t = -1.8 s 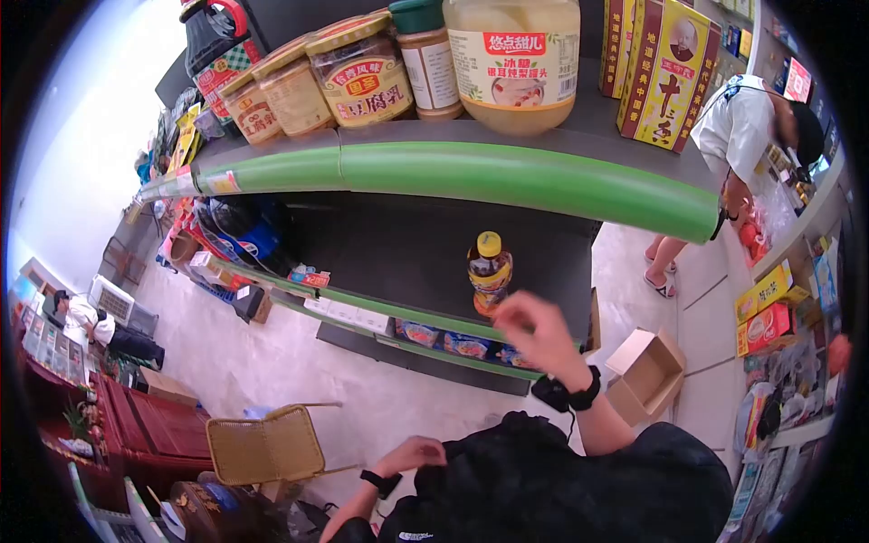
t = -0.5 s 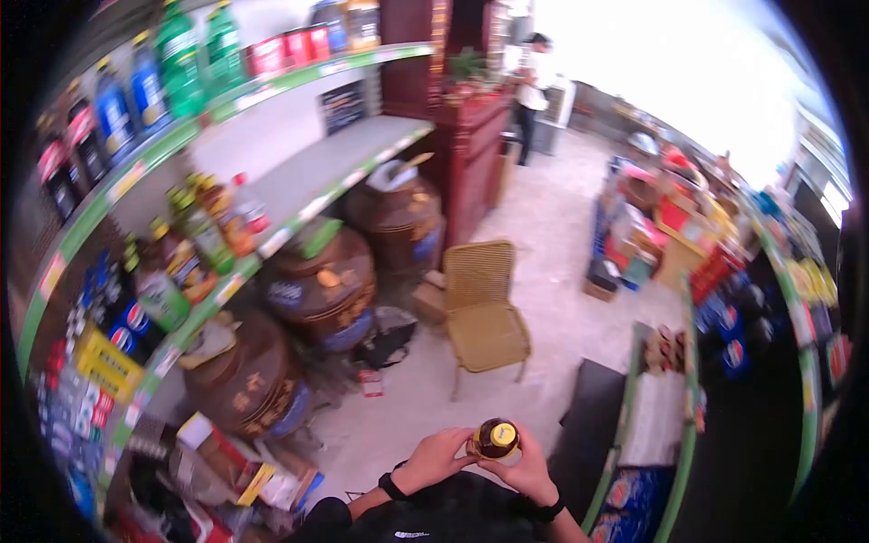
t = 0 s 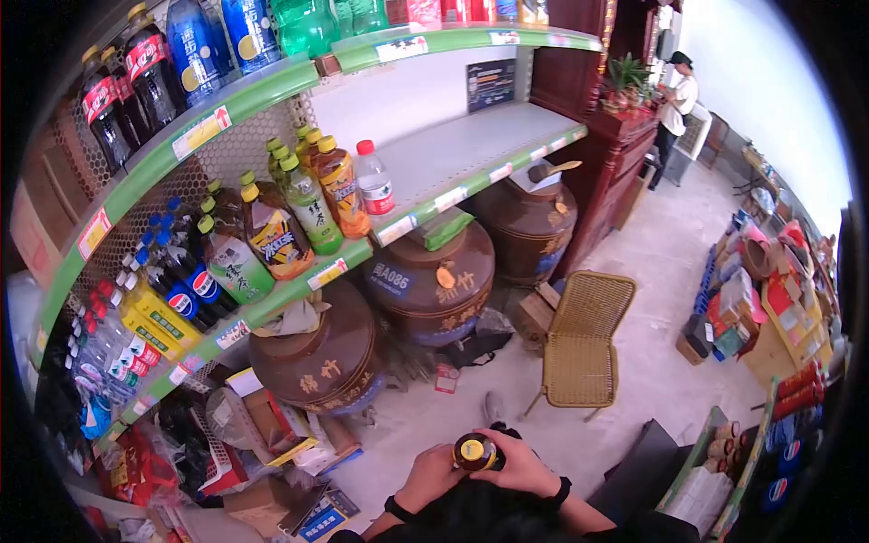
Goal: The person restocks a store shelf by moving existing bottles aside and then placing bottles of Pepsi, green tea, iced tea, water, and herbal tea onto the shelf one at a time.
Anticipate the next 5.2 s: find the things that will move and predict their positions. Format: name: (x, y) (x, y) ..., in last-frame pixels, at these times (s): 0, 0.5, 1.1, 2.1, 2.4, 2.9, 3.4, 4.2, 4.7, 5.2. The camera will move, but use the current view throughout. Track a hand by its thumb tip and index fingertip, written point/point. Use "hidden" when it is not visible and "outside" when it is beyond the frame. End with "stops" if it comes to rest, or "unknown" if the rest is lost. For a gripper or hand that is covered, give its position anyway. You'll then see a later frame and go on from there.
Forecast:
iced tea bottle with yellow cap: (477, 453) (502, 227) (427, 130) (367, 148) (348, 152) stops
left hand: (468, 468)/(461, 456) (477, 265)/(467, 246) (444, 187)/(429, 167) (439, 191)/(417, 173) (433, 195)/(408, 176) (445, 193)/(437, 182) (482, 285)/(479, 281) (486, 358)/(491, 350) (496, 439)/(503, 434) (639, 502)/(644, 497)
right hand: (473, 476)/(476, 431) (489, 267)/(493, 223) (423, 155)/(420, 133) (389, 174)/(377, 164) (374, 181)/(361, 172) (437, 162)/(425, 159) (483, 276)/(473, 277) (507, 379)/(510, 373) (505, 458)/(515, 448) (608, 526)/(611, 519)

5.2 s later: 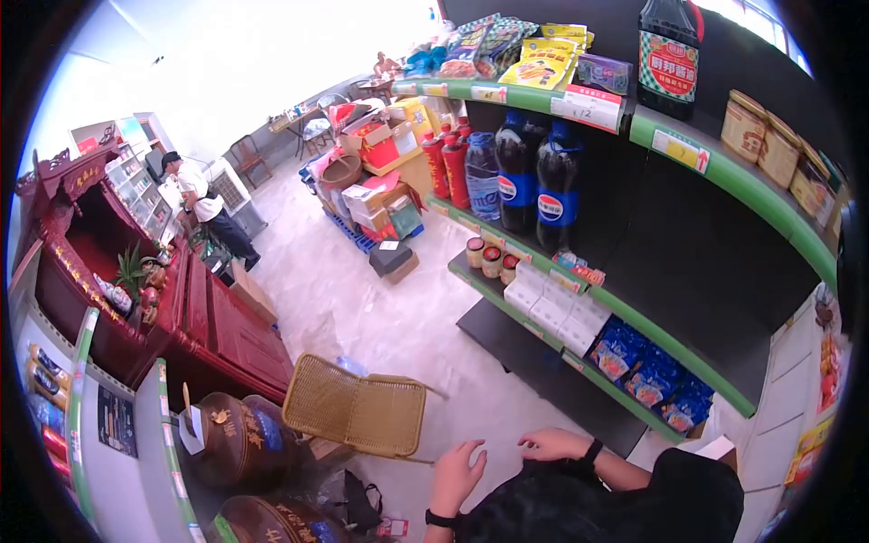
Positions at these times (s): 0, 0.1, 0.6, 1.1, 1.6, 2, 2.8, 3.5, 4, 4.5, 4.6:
red herbal tea bottle: (456, 171) (456, 171) (456, 171) (456, 171) (456, 171) (455, 173) (425, 238) (445, 357) (416, 416) (381, 526) outside
left hand: (485, 453)/(483, 443) (509, 432)/(507, 421) (500, 332)/(498, 324) (449, 216)/(447, 204) (458, 195)/(449, 186) (464, 194)/(457, 182) (438, 255)/(423, 244) (474, 370)/(442, 371) (452, 431)/(414, 431) (415, 539)/(387, 539) outside
right hand: (522, 456)/(519, 444) (544, 432)/(543, 422) (538, 383)/(536, 377) (451, 216)/(451, 205) (461, 165)/(464, 151) (435, 172)/(443, 148) (422, 234)/(428, 214) (452, 349)/(444, 340) (424, 413)/(411, 399) (401, 542)/(371, 504) outside/(365, 534)

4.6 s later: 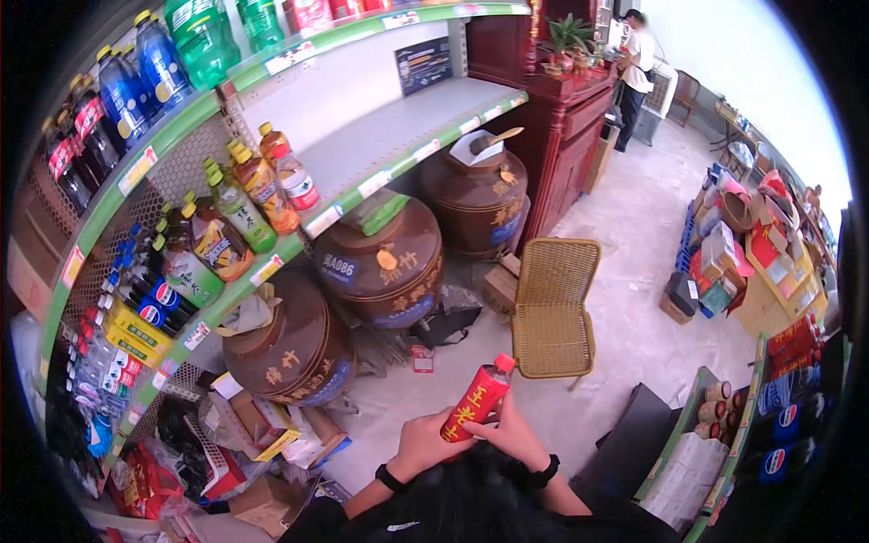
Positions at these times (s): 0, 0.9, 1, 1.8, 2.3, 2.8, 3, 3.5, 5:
red herbal tea bottle: (478, 399) (389, 184) (378, 162) (331, 150) (311, 152) stops
left hand: (476, 439)/(461, 410) (376, 214)/(353, 188) (370, 192)/(346, 165) (348, 182)/(317, 165) (348, 188)/(315, 172) (352, 292)/(345, 279) (363, 341)/(363, 328) (396, 380)/(399, 366) (744, 380)/(751, 377)
right hand: (467, 426)/(492, 385) (375, 209)/(367, 180) (368, 181)/(359, 151) (336, 171)/(326, 153) (328, 176)/(323, 150) (392, 285)/(388, 277) (388, 361)/(386, 353) (416, 412)/(419, 399) (723, 404)/(725, 401)

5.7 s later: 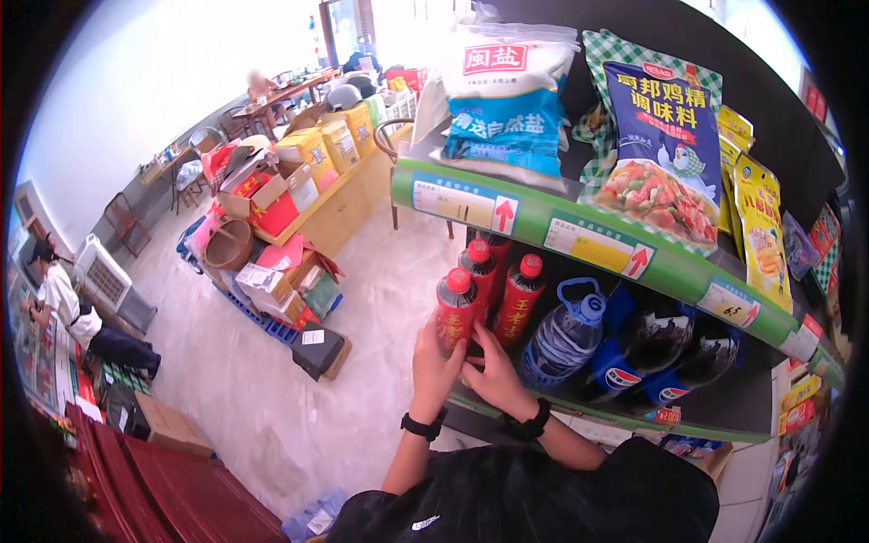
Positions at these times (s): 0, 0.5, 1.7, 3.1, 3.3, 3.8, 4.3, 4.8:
red herbal tea bottle: (455, 312) (442, 325) outside hidden hidden hidden hidden hidden
left hand: (461, 340)/(436, 309) (462, 350)/(440, 334) outside unknown
right hand: (457, 362)/(475, 319) (467, 377)/(479, 326) outside unknown

